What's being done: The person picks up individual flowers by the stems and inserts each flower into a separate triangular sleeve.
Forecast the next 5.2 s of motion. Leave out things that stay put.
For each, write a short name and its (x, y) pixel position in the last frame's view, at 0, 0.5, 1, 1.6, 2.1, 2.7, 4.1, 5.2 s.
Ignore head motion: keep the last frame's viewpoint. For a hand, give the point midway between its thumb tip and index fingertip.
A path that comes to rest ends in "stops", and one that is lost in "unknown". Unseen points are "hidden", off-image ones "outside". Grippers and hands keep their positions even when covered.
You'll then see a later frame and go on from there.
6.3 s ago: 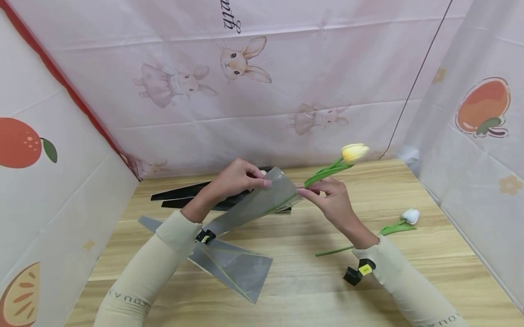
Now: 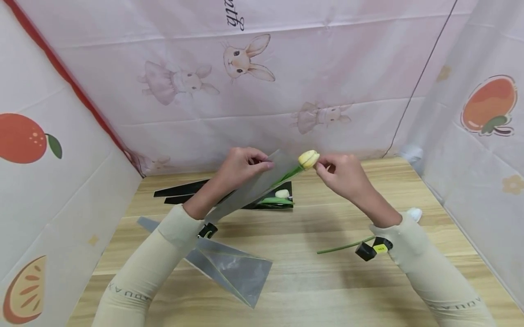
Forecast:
left hand: (269, 166) (268, 163) (266, 160) (266, 161) (267, 160) (261, 150) (263, 151) (265, 151)
right hand: (313, 168) (299, 173) (294, 167) (295, 178) (291, 177) (290, 161) (299, 166) (304, 152)

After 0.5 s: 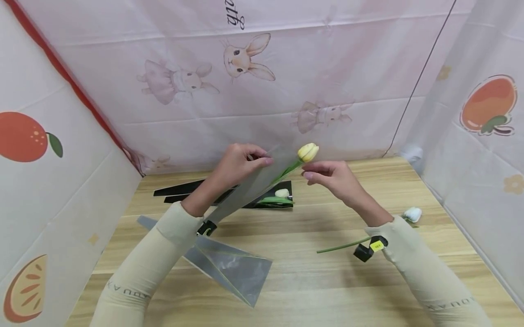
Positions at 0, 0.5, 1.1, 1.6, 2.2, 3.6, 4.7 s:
left hand: (268, 162) (266, 160) (266, 160) (267, 160) (262, 149) (263, 150) (266, 151)
right hand: (300, 173) (294, 166) (295, 178) (291, 177) (290, 161) (299, 166) (304, 152)

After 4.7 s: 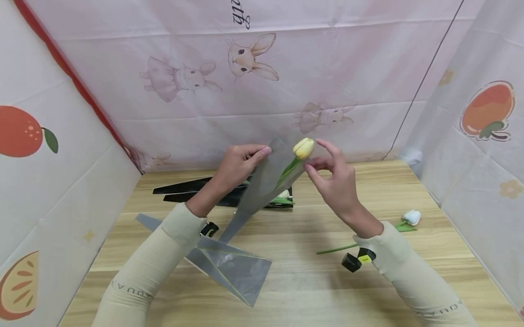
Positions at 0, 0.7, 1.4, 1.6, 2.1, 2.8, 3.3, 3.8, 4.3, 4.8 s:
yellow tulip: (280, 180) (283, 185) (290, 181) (284, 175) (283, 185) (276, 197) (274, 232) (267, 229) (262, 238) (262, 238)
translucent gray triangular sleeve: (262, 186) (268, 188) (271, 187) (267, 180) (268, 187) (260, 196) (259, 225) (253, 229) (247, 230) (247, 230)
left hand: (267, 152) (269, 153) (275, 151) (276, 140) (282, 134) (282, 165) (284, 192) (282, 208) (280, 207) (273, 202)
right hand: (307, 155) (304, 157) (308, 155) (309, 147) (306, 149) (299, 180) (297, 211) (297, 225) (299, 230) (314, 226)

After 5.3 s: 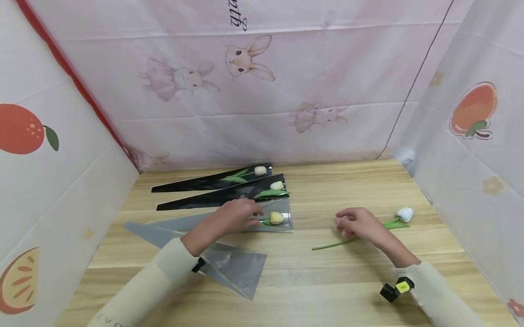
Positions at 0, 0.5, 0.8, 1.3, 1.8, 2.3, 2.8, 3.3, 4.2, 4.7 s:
pale blue-white tulip: (385, 227) (385, 227) (375, 239) (374, 235) (382, 239) (383, 243) (381, 237) (381, 235) (380, 226) (383, 219)
translucent gray triangular sleeve: (221, 262) (221, 262) (218, 264) (216, 261) (214, 254) (212, 253) (213, 248) (214, 237) (219, 209) (221, 200)
left hand: (259, 222) (242, 251) (239, 256) (239, 255) (244, 244) (239, 237) (240, 232) (238, 223) (228, 202) (225, 189)
right hand: (331, 218) (351, 221) (360, 227) (368, 235) (374, 237) (376, 234) (375, 233) (375, 232) (374, 224) (373, 212)

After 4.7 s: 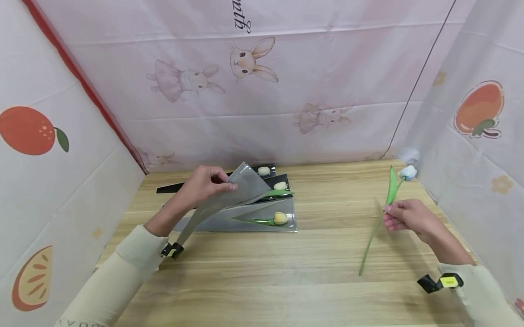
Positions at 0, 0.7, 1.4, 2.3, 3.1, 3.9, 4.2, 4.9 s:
pale blue-white tulip: (385, 213) (383, 178) (372, 149) (351, 134) (326, 139) (297, 148) (287, 156) (280, 166)
translucent gray triangular sleeve: (225, 198) (230, 196) (234, 196) (238, 196) (242, 194) (244, 190) stops
left hand: (229, 189) (234, 188) (238, 187) (243, 187) (247, 182) (248, 178) stops
right hand: (377, 212) (374, 183) (361, 151) (343, 135) (319, 139) (294, 149) (286, 157) (283, 168)

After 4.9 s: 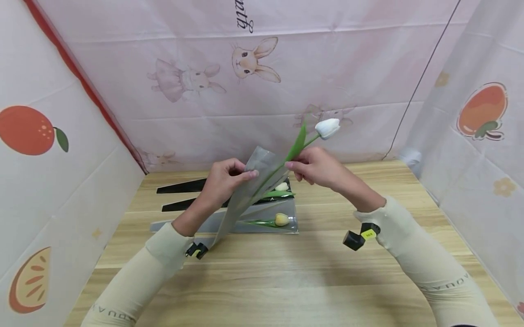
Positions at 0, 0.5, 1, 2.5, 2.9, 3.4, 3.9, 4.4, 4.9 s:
pale blue-white tulip: (282, 167) (279, 165) (278, 169) (272, 178) stops
left hand: (250, 175) (248, 174) (248, 174) (249, 173) (250, 174) (249, 174) (248, 170) (248, 168) (246, 165)
right hand: (285, 170) (283, 165) (297, 159) (288, 161) (288, 165) (287, 161) (291, 157) (293, 164) (295, 162)

